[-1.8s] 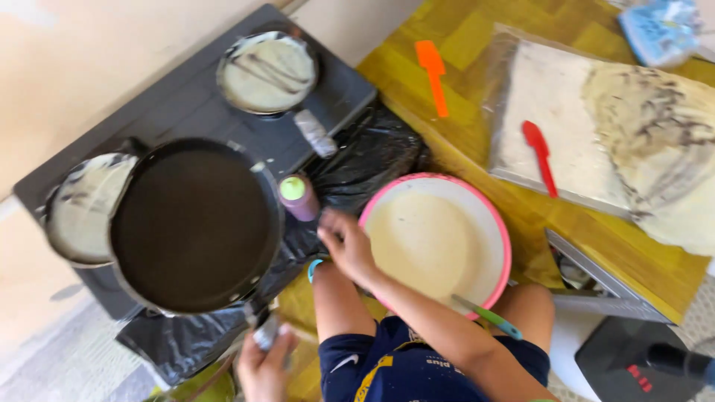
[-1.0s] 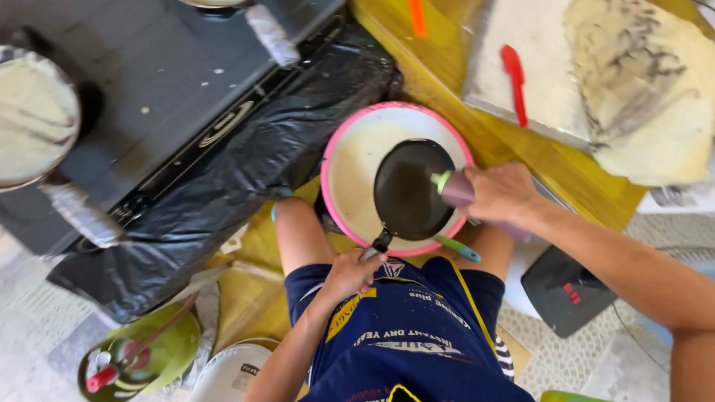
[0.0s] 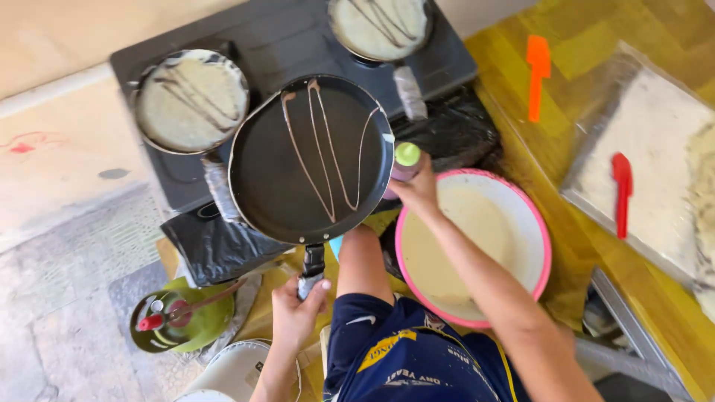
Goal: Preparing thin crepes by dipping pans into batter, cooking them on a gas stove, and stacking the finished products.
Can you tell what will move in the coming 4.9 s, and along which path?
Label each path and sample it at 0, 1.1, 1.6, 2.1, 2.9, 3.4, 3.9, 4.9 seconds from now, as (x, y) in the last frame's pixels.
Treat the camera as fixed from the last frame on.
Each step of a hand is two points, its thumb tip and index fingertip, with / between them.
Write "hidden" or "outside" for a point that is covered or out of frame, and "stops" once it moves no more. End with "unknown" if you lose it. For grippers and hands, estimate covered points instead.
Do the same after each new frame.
small black frying pan with wrapped handle: (312, 160) (531, 251) (483, 244) (499, 245) (494, 211) (534, 194) (573, 269) (507, 239)
ladle with green handle: (511, 333) (511, 333) (504, 302) (575, 321) (578, 262) (575, 276) (591, 285) (562, 305)
left hand: (325, 285)/(320, 291) (446, 304)/(427, 316) (420, 292)/(394, 293) (426, 269)/(404, 266) (433, 246)/(423, 265) (477, 262)/(476, 276) (489, 293)/(472, 300) (438, 282)/(413, 277)
right hand: (384, 178)/(409, 152) outside (522, 313)/(522, 317) (627, 368)/(624, 351) (605, 316)/(616, 295) (607, 337)/(616, 313) (599, 340)/(620, 323) (579, 356)/(590, 343)

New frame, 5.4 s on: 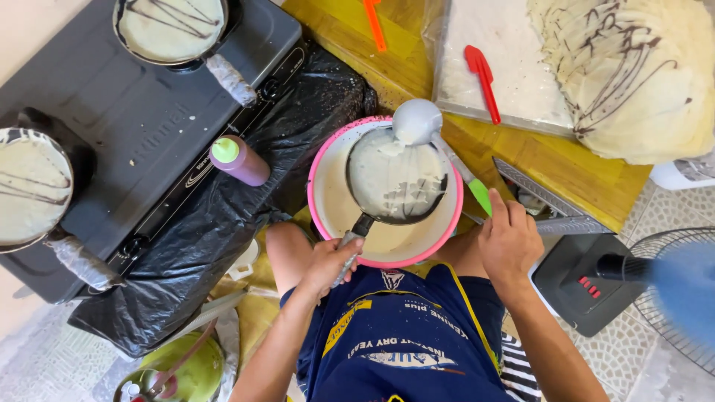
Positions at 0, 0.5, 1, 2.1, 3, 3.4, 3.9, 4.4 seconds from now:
small black frying pan with wrapped handle: (397, 175) (374, 172) (380, 192) (269, 77) (168, 45) stops
small black frying pan with wrapped handle: (171, 25) (171, 25) (171, 25) outside (656, 114) (648, 107) (372, 72) (77, 266)
ladle with green handle: (458, 168) (469, 180) (432, 241) (439, 258) stops
left hand: (360, 240)/(358, 252) (341, 241)/(326, 242) (326, 241)/(316, 238) (279, 166)/(291, 176) (224, 126)/(265, 129) (318, 208)/(340, 218) (431, 222)/(422, 193) (234, 313)/(232, 310)
right hand: (493, 215)/(493, 189) (503, 226)/(508, 205) (456, 258)/(450, 249) (183, 46)/(185, 57) (588, 214)/(618, 197) (602, 205)/(642, 182) (429, 196)/(400, 206) (234, 204)/(255, 140)

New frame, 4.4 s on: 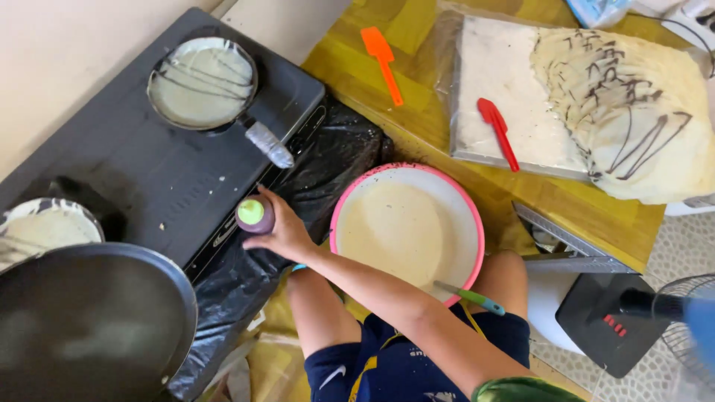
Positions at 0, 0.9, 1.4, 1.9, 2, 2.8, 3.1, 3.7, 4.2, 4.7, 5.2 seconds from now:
small black frying pan with wrapped handle: (84, 329) (429, 243) (273, 223) (189, 265) (243, 247) (364, 225) (365, 217) (337, 213) (394, 220) (410, 224) (430, 226)
chocolate squeeze bottle with green cap: (256, 214) (508, 277) (390, 200) (257, 206) (235, 207) stops
ladle with green handle: (465, 295) (465, 295) (465, 295) (465, 280) (465, 277) (466, 250) (429, 239) (402, 215) (431, 229) (476, 224) (475, 213)
left hand: (244, 365)/(242, 361) (402, 312)/(390, 311) (301, 314)/(303, 317) (256, 365)/(255, 362) (277, 345)/(273, 348) (335, 283)/(312, 289) (338, 270)/(335, 285) (334, 282)/(352, 292) (368, 261)/(371, 280) (374, 296)/(371, 306) (394, 300)/(392, 312)
right hand: (242, 253)/(261, 189) (467, 280)/(487, 250) (360, 208)/(380, 172) (283, 249)/(272, 217) (365, 268)/(370, 240) (514, 268)/(512, 256) (477, 265)/(473, 242) (454, 237)/(441, 218) (474, 261)/(471, 239) (510, 267)/(517, 245) (514, 255)/(513, 231)

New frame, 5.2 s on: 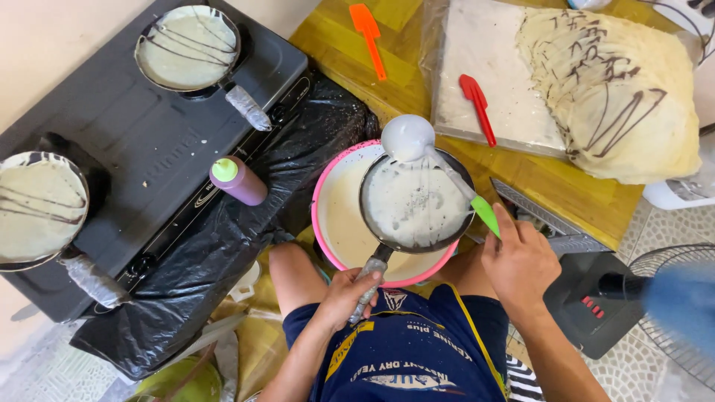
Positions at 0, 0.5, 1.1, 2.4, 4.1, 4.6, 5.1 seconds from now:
small black frying pan with wrapped handle: (417, 199) (418, 202) (406, 192) outside hidden hidden (32, 209)
small black frying pan with wrapped handle: (34, 210) (34, 210) (34, 210) (34, 210) (627, 146) (689, 112) (254, 152)
ladle with green handle: (460, 186) (484, 188) (512, 201) (383, 271) (444, 268) stops
left hand: (378, 271)/(376, 283) (368, 266)/(361, 279) (343, 273)/(332, 287) outside/(144, 393) unknown
right hand: (497, 230)/(497, 205) (517, 236)/(521, 217) (535, 251)/(544, 238) (402, 269)/(412, 246) (572, 228)/(618, 216) (597, 205)/(637, 196) (348, 241)/(333, 267)

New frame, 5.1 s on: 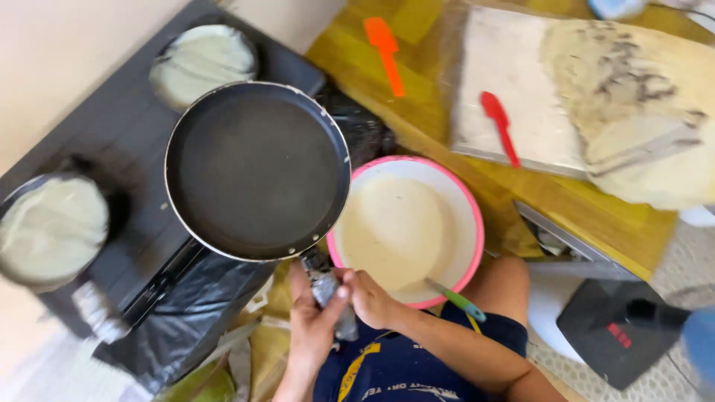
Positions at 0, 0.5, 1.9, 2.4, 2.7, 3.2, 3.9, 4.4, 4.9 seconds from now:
small black frying pan with wrapped handle: (257, 171) (178, 292) (44, 318) (345, 233) (354, 223) (349, 207) (316, 179) (381, 217) (398, 212)
chocolate squeeze bottle with green cap: (240, 205) (252, 203) (199, 217) (212, 205) stops
ladle with green handle: (450, 296) hidden hidden (425, 269) (459, 251) (413, 229) (394, 209) (430, 208) (458, 215)
left hand: (340, 299)/(338, 283) (229, 388)/(233, 399) (190, 370)/(194, 379) (326, 304)/(317, 320) (321, 287)/(302, 296) (324, 260)/(321, 280) (335, 259)/(345, 272) (360, 261)/(354, 280) (369, 287)/(368, 302)
right hand: (351, 269)/(335, 294) (245, 219)/(254, 177) (212, 241)/(215, 195) (452, 280)/(454, 287) (497, 263)/(499, 261) (465, 261)/(453, 240) (449, 242)/(431, 223) (462, 249)/(465, 227) (488, 263)/(497, 239)

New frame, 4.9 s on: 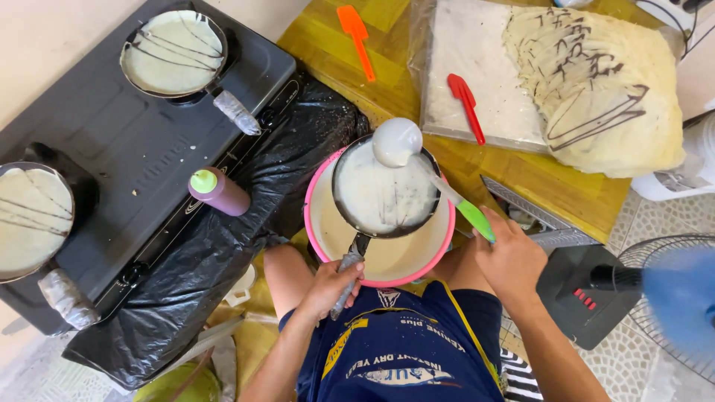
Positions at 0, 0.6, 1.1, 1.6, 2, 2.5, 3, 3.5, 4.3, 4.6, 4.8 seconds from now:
small black frying pan with wrapped handle: (174, 54) (174, 54) (174, 54) (162, 54) outside (473, 30) (541, 18) outside outside outside outside
small black frying pan with wrapped handle: (387, 185) (370, 196) (360, 195) (332, 182) (159, 53) (154, 57) (169, 59) stops
ladle with green handle: (445, 188) (430, 233) (416, 248) (419, 253) (419, 253) (419, 253) (419, 253) (419, 253) (419, 253) (419, 253) hidden
thin crepe with chocolate zigzag: (174, 54) (174, 54) (174, 54) (174, 54) outside (471, 30) (497, 27) (525, 23) (525, 23) (525, 23) (513, 54)
left hand: (360, 262)/(360, 276) (312, 256)/(307, 261) (322, 254)/(310, 262) (341, 259)/(342, 274) (219, 129)/(235, 145) (191, 117)/(204, 125) (180, 145)/(226, 158) (333, 240)/(341, 245) (429, 119)/(411, 111) (472, 69)/(457, 79) (461, 58)/(454, 57)
right hand: (475, 230)/(482, 207) (455, 243)/(455, 232) (436, 252)/(447, 257) (226, 112)/(227, 113) (252, 61)/(232, 68) (512, 111)/(492, 97) (557, 87)/(572, 58) (572, 34)/outside (485, 48)/(477, 63) (480, 57)/(450, 94) (530, 49)/(525, 62)

